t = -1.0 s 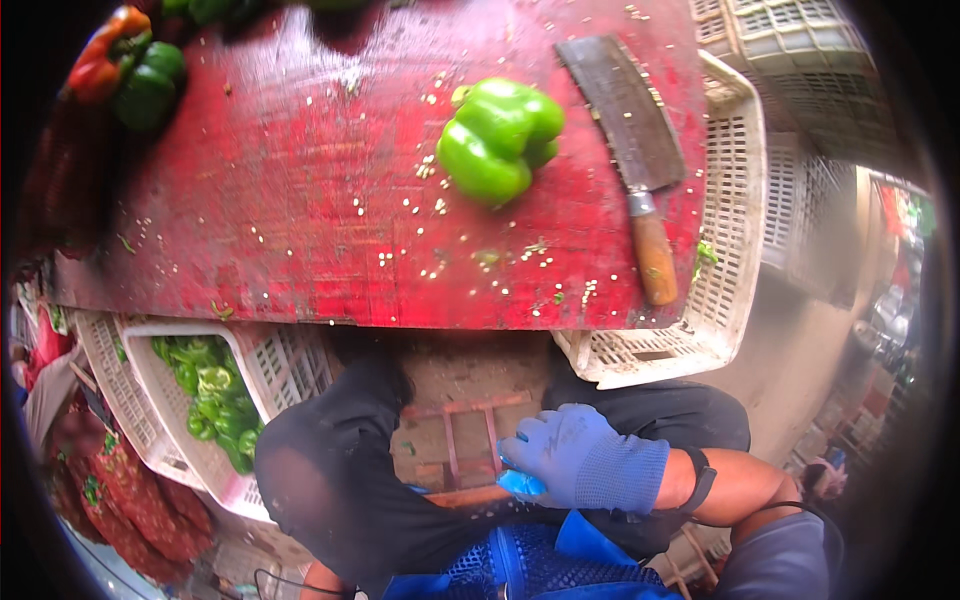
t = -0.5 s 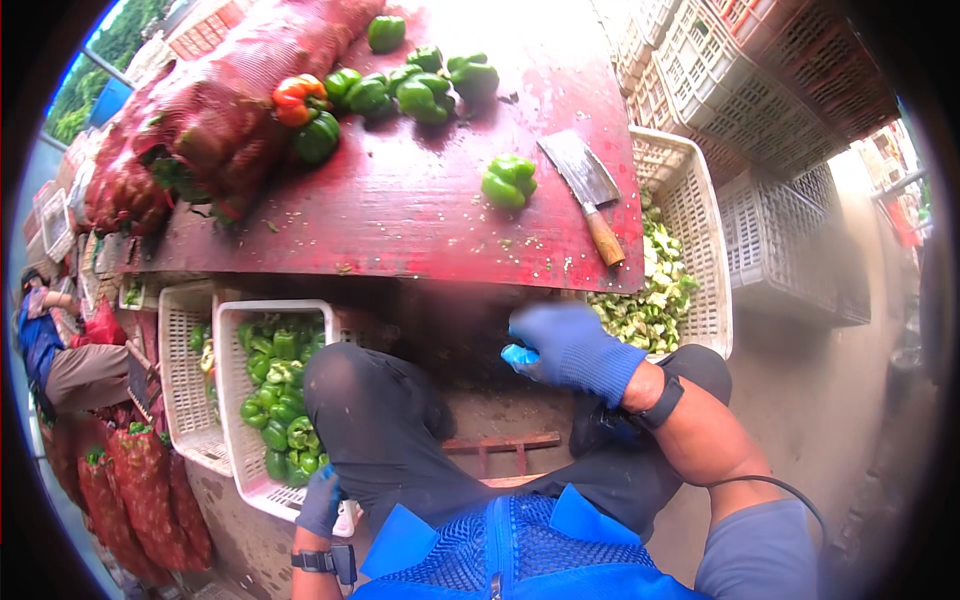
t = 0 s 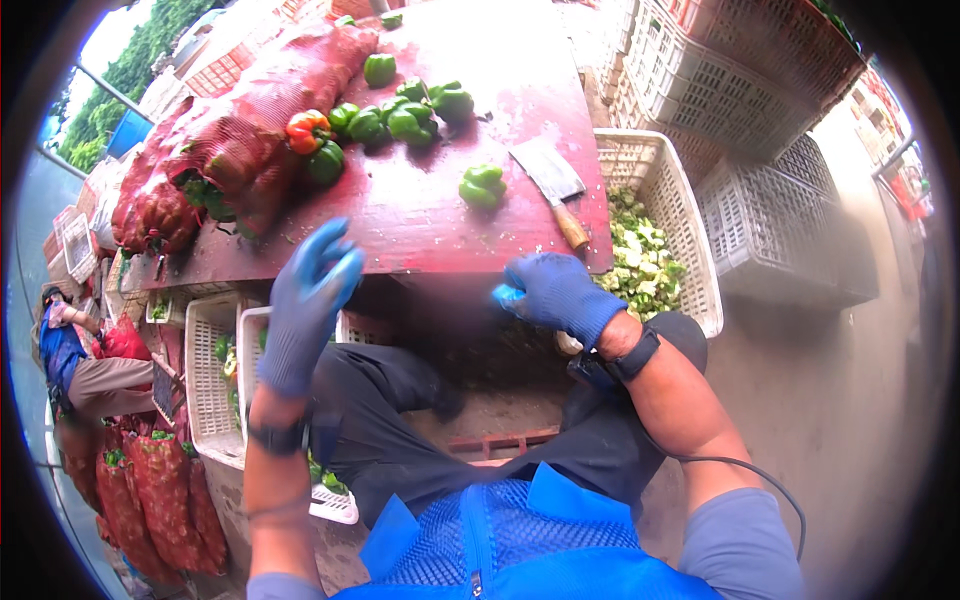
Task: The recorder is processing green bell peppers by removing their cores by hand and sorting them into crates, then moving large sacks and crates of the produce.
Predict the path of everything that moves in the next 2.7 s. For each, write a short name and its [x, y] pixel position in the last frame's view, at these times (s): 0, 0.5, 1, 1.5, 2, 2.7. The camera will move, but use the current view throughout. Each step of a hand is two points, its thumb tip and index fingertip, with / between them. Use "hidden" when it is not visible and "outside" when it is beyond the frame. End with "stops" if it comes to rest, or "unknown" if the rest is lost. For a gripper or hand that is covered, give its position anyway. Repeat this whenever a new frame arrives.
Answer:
light green bell pepper: [482, 187] [479, 186] [498, 252] [479, 259] [475, 268] [495, 263]
left hand: [352, 252]/[345, 229] [498, 197]/[466, 188] [495, 279]/[486, 229] [501, 297]/[511, 267] [478, 252]/[496, 260] [494, 251]/[508, 274]
right hand: [502, 297]/[521, 287] [518, 277]/[531, 262] [491, 280]/[501, 235] [477, 281]/[481, 231] [487, 265]/[482, 237] [500, 244]/[492, 238]

